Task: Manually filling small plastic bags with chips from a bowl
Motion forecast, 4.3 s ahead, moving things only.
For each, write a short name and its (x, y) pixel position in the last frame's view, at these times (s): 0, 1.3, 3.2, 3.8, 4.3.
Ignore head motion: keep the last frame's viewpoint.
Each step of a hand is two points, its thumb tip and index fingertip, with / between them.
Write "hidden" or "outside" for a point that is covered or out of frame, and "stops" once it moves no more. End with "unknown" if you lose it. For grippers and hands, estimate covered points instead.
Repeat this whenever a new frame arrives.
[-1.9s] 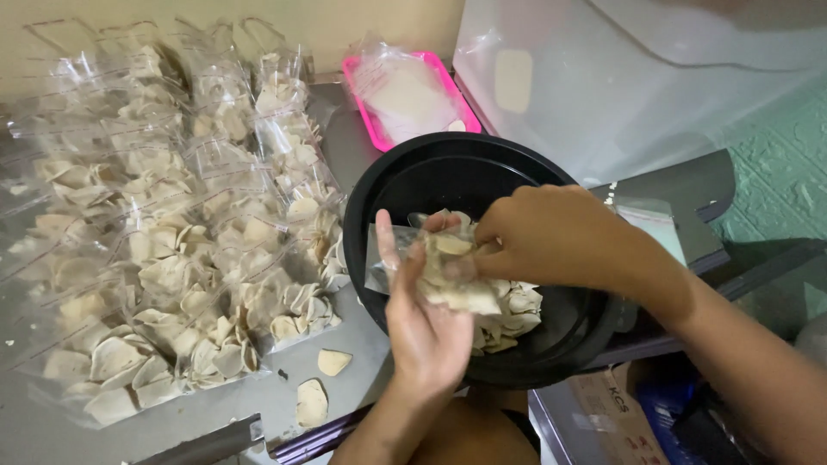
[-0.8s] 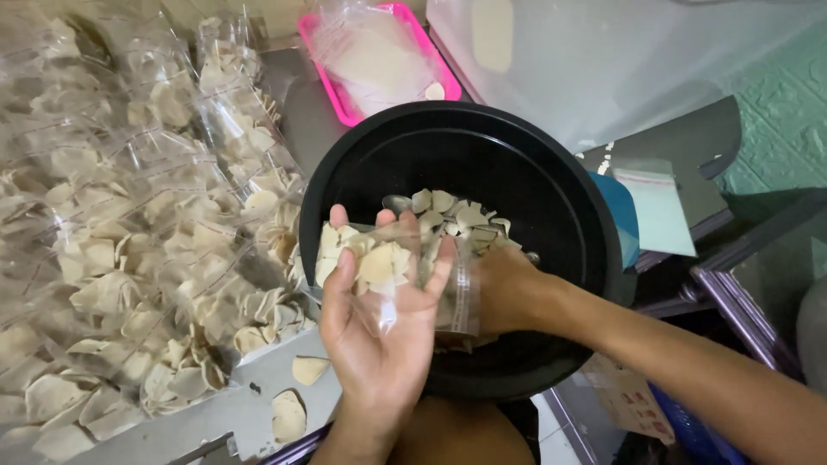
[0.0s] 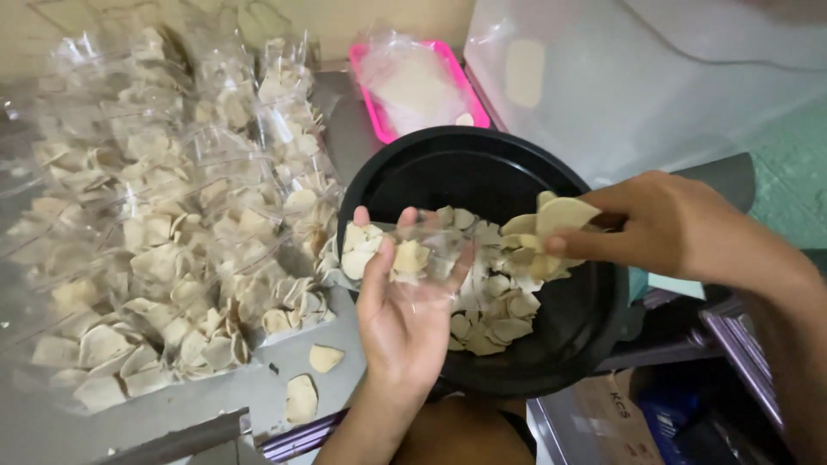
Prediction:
clear plastic bag of chips: (401, 258) (434, 254) (135, 352) (141, 348) (151, 336)
handful of chips: (548, 235) (448, 260) hidden hidden hidden
left hand: (385, 244)/(362, 213) (393, 244)/(400, 219) (106, 442)/(70, 428) (146, 413)/(11, 403) (150, 409)/(18, 408)
right hand: (541, 249)/(627, 258) (490, 248)/(493, 276) (549, 275)/(527, 260) (534, 302)/(512, 278) (512, 321)/(498, 300)

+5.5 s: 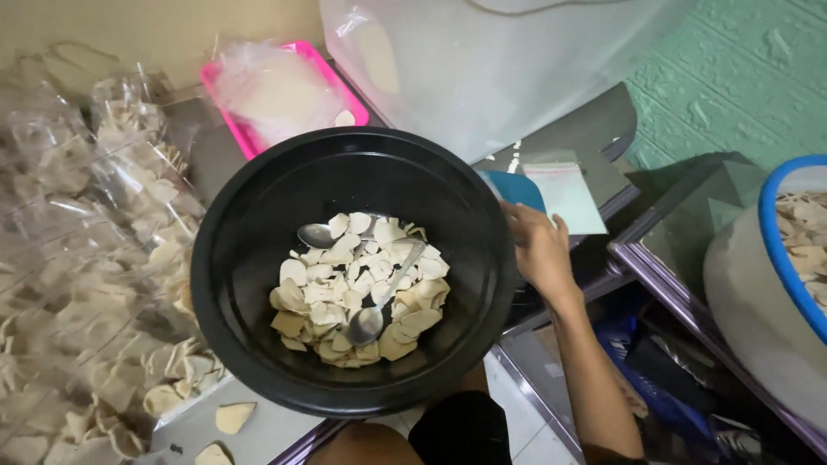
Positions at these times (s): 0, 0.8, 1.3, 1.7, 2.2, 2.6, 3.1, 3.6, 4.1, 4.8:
empty clear plastic bag: (566, 196) (566, 196) (540, 198) (505, 290) (443, 399) (409, 445) (438, 420) (416, 427) (423, 423) (446, 439)
right hand: (509, 235)/(491, 220) (490, 250)/(488, 223) (568, 192)/(549, 180) (592, 269)/(559, 276) (523, 401)/(501, 366) outside outside outside outside outside

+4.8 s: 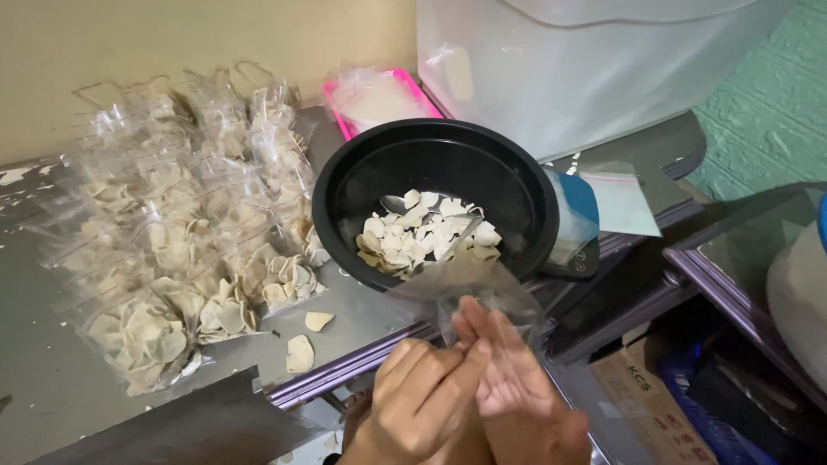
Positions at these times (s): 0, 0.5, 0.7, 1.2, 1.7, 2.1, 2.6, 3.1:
empty clear plastic bag: (476, 304) (495, 320) (501, 330) (392, 323) (341, 275) (289, 276) (290, 271) (297, 262)
metal spoon: (450, 249) (450, 249) (450, 249) (450, 249) (450, 249) (437, 274) (410, 220) (417, 237)
left hand: (477, 355)/(483, 349) (505, 384)/(511, 369) (511, 382)/(508, 382) (364, 367)/(350, 246) (285, 247)/(295, 210) (229, 244)/(241, 212) (232, 245)/(243, 216) (241, 235)/(250, 208)
right hand: (581, 419)/(494, 317) (608, 399)/(507, 337) (584, 414)/(506, 311) (471, 362)/(410, 294) (448, 214)/(435, 214) (458, 256)/(457, 255) (439, 204)/(419, 216) (426, 269)/(433, 264)

